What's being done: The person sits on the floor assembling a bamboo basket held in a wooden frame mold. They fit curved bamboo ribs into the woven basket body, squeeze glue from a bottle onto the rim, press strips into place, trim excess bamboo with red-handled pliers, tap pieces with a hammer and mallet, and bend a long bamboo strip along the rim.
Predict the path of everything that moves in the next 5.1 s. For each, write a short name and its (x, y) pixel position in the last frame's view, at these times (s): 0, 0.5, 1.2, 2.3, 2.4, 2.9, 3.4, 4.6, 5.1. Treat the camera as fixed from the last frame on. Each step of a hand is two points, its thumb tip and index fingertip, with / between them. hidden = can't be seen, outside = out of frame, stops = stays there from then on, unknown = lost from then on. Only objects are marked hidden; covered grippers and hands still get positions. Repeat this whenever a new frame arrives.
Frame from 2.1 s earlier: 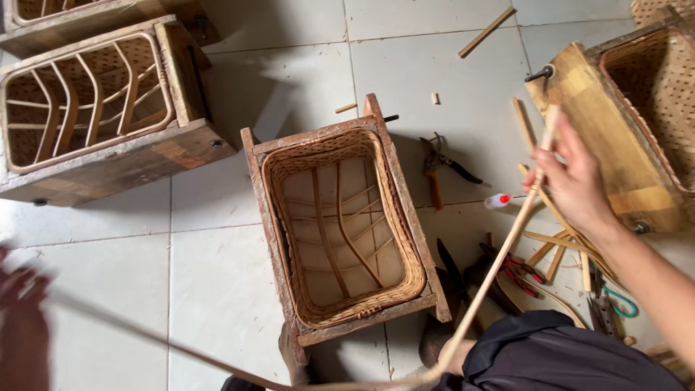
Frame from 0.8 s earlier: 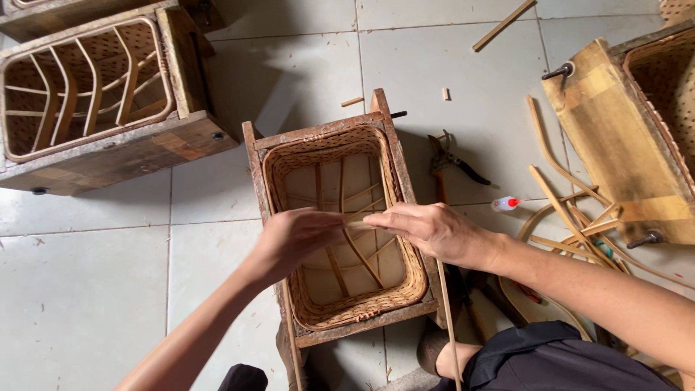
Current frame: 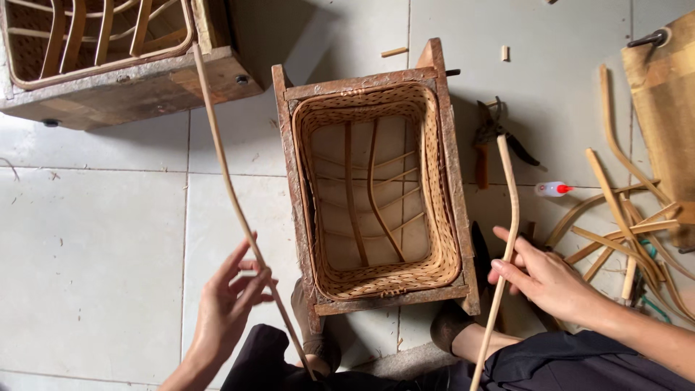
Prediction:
long bent bamboo strip: (277, 299) (352, 283) (347, 299) (330, 309) (329, 309) (328, 309) (328, 314) stops
left hand: (268, 278)/(255, 235) (325, 148)/(331, 109) (331, 177)/(327, 138) (304, 185)/(308, 167) (305, 183)/(309, 163) (301, 183)/(304, 171) (351, 71)/(360, 60) (352, 127)/(355, 120) (345, 126)/(358, 121)
right hand: (493, 247)/(499, 209) (424, 122)/(433, 76) (410, 138)/(413, 98) (406, 148)/(405, 96) (407, 149)/(405, 97) (404, 149)/(409, 101) (408, 158)/(405, 112) (412, 156)/(430, 96) (423, 123)/(409, 94)

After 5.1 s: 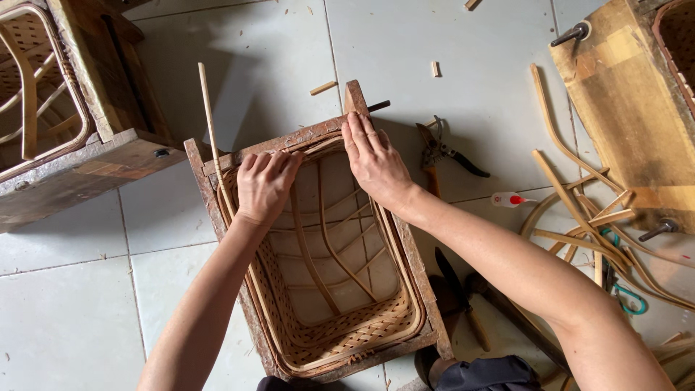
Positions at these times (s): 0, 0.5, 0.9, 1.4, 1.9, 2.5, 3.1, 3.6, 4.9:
long bent bamboo strip: (299, 367) (302, 369) (300, 370) (315, 348) (326, 342) (327, 341) (324, 345) (323, 346) (312, 356)
left hand: (286, 161)/(298, 153) (292, 160)/(298, 156) (295, 158)/(291, 146) (331, 363)/(320, 332) (339, 362)/(324, 337) (335, 354)/(328, 336) (263, 175)/(212, 150) (255, 181)/(210, 150) (246, 193)/(202, 158)
right hand: (362, 144)/(341, 119) (368, 147)/(347, 120) (342, 142)/(369, 92) (361, 131)/(381, 83) (253, 101)/(210, 106) (297, 142)/(302, 137) (275, 154)/(278, 148) (301, 272)/(309, 260) (305, 144)/(306, 133)

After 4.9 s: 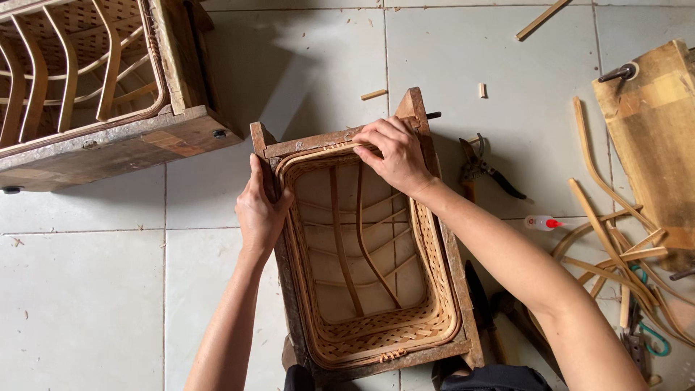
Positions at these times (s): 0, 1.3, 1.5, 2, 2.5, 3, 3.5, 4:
pruning shears with orange and black handles: (475, 168) (475, 168) (475, 168) (477, 176) (396, 205) (371, 190) (368, 184) (371, 182)
left hand: (285, 190)/(250, 152) (338, 163)/(337, 153) (336, 161)/(333, 154) (340, 152)/(337, 147) (349, 144)/(348, 139) (349, 144)/(346, 137) (344, 144)/(341, 131) (339, 145)/(326, 135)
right hand: (351, 150)/(354, 140) (344, 154)/(348, 149) (359, 145)/(362, 136) (496, 190)/(497, 163) (381, 224)/(385, 222) (362, 205)/(378, 168) (357, 197)/(377, 212) (355, 192)/(370, 212)

